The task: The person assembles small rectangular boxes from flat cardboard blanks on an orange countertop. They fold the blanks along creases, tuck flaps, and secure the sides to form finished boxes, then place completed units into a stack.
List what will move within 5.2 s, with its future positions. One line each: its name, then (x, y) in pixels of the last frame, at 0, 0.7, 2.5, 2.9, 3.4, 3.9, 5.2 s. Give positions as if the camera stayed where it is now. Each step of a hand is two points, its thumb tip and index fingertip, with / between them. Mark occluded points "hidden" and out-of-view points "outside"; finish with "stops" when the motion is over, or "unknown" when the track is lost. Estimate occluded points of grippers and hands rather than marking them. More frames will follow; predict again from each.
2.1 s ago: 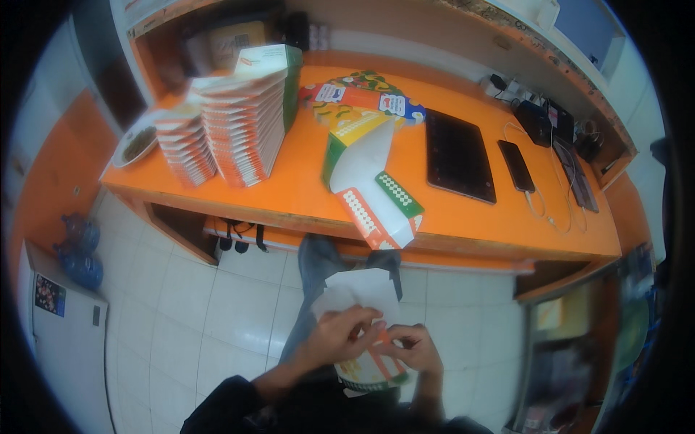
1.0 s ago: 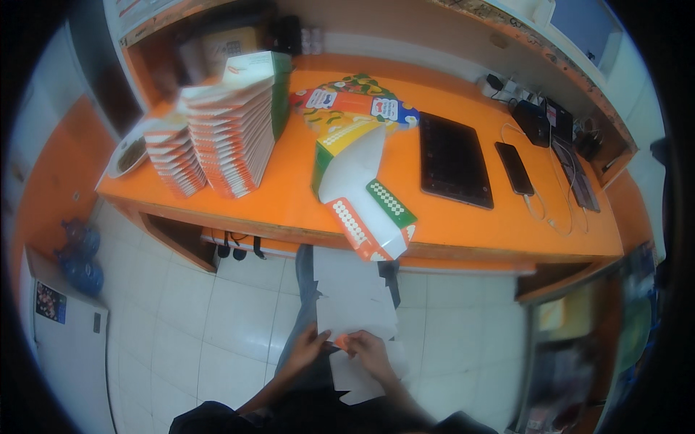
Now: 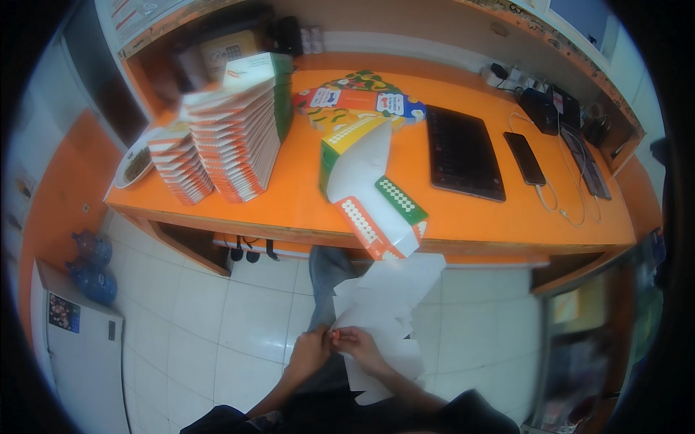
colorful printed cardboard food box: (380, 298) (375, 295) (374, 301) (369, 298) (370, 296) (372, 317) (374, 331)
left hand: (332, 334)/(327, 333) (336, 341)/(333, 337) (342, 344)/(336, 328) (344, 345)/(341, 322) (351, 344)/(346, 313) (351, 352)/(349, 316) (354, 326)/(351, 321)
right hand: (335, 337)/(334, 333) (343, 336)/(339, 332) (349, 340)/(346, 337) (345, 338)/(340, 339) (351, 310)/(360, 316) (362, 309)/(367, 306) (361, 329)/(365, 310)

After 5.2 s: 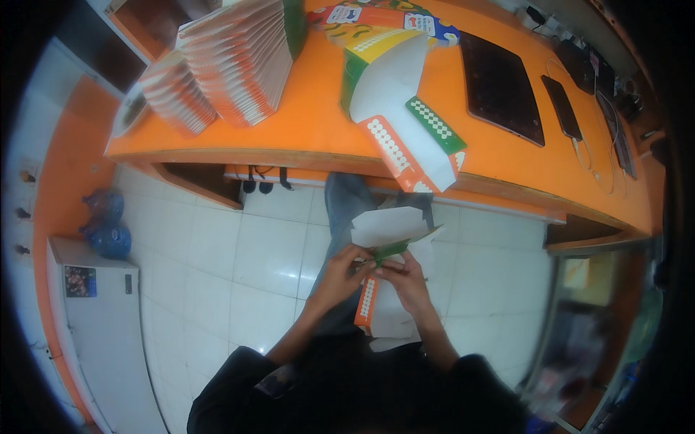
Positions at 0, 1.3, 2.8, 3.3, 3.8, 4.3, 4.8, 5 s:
colorful printed cardboard food box: (393, 271) (395, 272) (394, 288) (389, 285) (391, 294) (396, 284) (403, 279) (392, 293)
left hand: (373, 265)/(369, 258) (381, 267)/(384, 261) (387, 261)/(382, 241) (382, 264)/(384, 258) (383, 260)/(380, 256) (384, 259)/(385, 252) (389, 267)/(389, 254) (387, 263)/(385, 240)
right hand: (380, 268)/(385, 247) (388, 266)/(391, 258) (366, 285)/(362, 274) (404, 248)/(400, 242) (397, 261)/(397, 253) (389, 265)/(391, 250) (393, 261)/(395, 251) (377, 266)/(375, 256)

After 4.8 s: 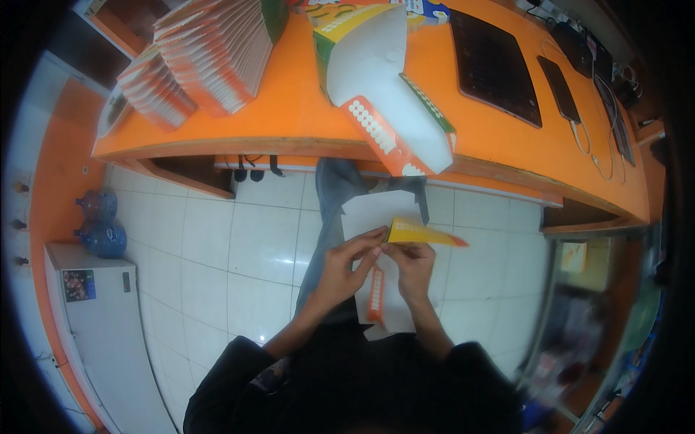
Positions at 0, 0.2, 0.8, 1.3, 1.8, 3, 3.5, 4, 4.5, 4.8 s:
colorful printed cardboard food box: (395, 266) (384, 281) (376, 269) (372, 255) (335, 247) (327, 228) (330, 233) (345, 228) (343, 243) (343, 243)
left hand: (380, 253)/(381, 240) (378, 250)/(376, 226) (338, 222)/(326, 213) (366, 232)/(361, 216) (380, 241)/(377, 231) (377, 246)/(377, 222) (387, 254)/(376, 209) (363, 239)/(361, 229) (367, 245)/(365, 227) (368, 243)/(365, 229)
right hand: (384, 247)/(387, 237) (369, 253)/(366, 243) (412, 226)/(414, 217) (392, 245)/(397, 234) (387, 239)/(389, 232) (373, 237)/(389, 205) (380, 234)/(384, 216) (387, 234)/(385, 231) (375, 233)/(375, 227) (374, 234)/(372, 229)

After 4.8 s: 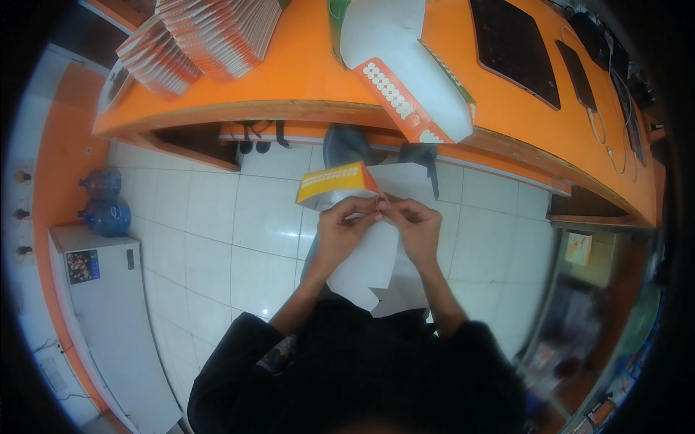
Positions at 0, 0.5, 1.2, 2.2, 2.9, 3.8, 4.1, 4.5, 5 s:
colorful printed cardboard food box: (352, 215) (361, 196) (338, 196) (322, 208) (333, 189) (333, 201) (338, 200) (333, 203) (326, 179)
left hand: (377, 216)/(375, 201) (384, 233)/(380, 194) (364, 213)/(362, 215) (374, 220)/(372, 212) (377, 230)/(375, 212) (374, 220)/(370, 208) (371, 216)/(370, 204) (372, 214)/(369, 201) (381, 220)/(376, 200)
right hand: (384, 207)/(382, 201) (381, 219)/(398, 184) (387, 221)/(387, 224) (384, 220)/(381, 215) (382, 223)/(390, 208) (378, 219)/(383, 195) (381, 222)/(384, 196) (381, 222)/(383, 205) (384, 210)/(386, 206)

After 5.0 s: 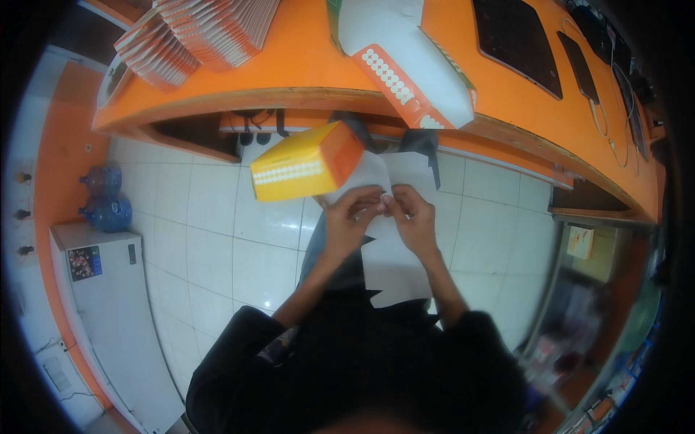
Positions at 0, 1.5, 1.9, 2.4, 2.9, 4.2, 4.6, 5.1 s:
colorful printed cardboard food box: (326, 168) (324, 166) (313, 176) (303, 188) (309, 176) (328, 165) (351, 160) (348, 158)
left hand: (382, 209)/(377, 189) (375, 210)/(377, 200) (370, 209)/(371, 198) (372, 206)/(369, 193) (374, 207)/(374, 195) (377, 210)/(381, 200) (364, 214)/(358, 192) (348, 220)/(339, 204)
right hand: (385, 199)/(387, 195) (385, 216)/(384, 208) (382, 213)/(380, 204) (386, 206)/(384, 199) (385, 209)/(382, 203) (380, 204)/(387, 196) (385, 202)/(393, 203) (384, 205)/(406, 187)

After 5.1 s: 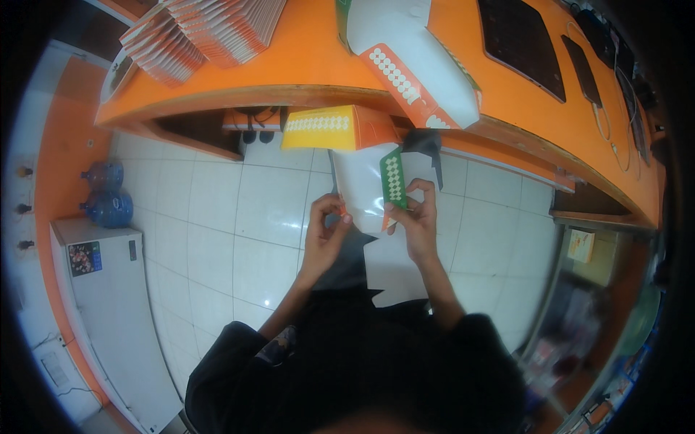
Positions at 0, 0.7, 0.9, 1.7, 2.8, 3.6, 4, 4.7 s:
colorful printed cardboard food box: (353, 157) (353, 156) (354, 161) (357, 189) (309, 223) (316, 216) (318, 211) (280, 190)
colorful printed cardboard food box: (401, 39) (401, 39) (401, 39) (401, 39) (401, 39) (401, 39) (394, 30) (338, 207)
left hand: (352, 219)/(343, 203) (353, 241)/(349, 201) (353, 244)/(352, 205) (333, 232)/(317, 190) (230, 233)/(245, 173) (252, 233)/(251, 160) (290, 244)/(259, 162) (272, 238)/(270, 143)
right hand: (388, 204)/(410, 187) (378, 243)/(391, 192) (378, 243)/(387, 197) (392, 231)/(395, 217) (371, 237)/(367, 196) (381, 251)/(371, 189) (375, 85)/(389, 14) (388, 270)/(336, 219)

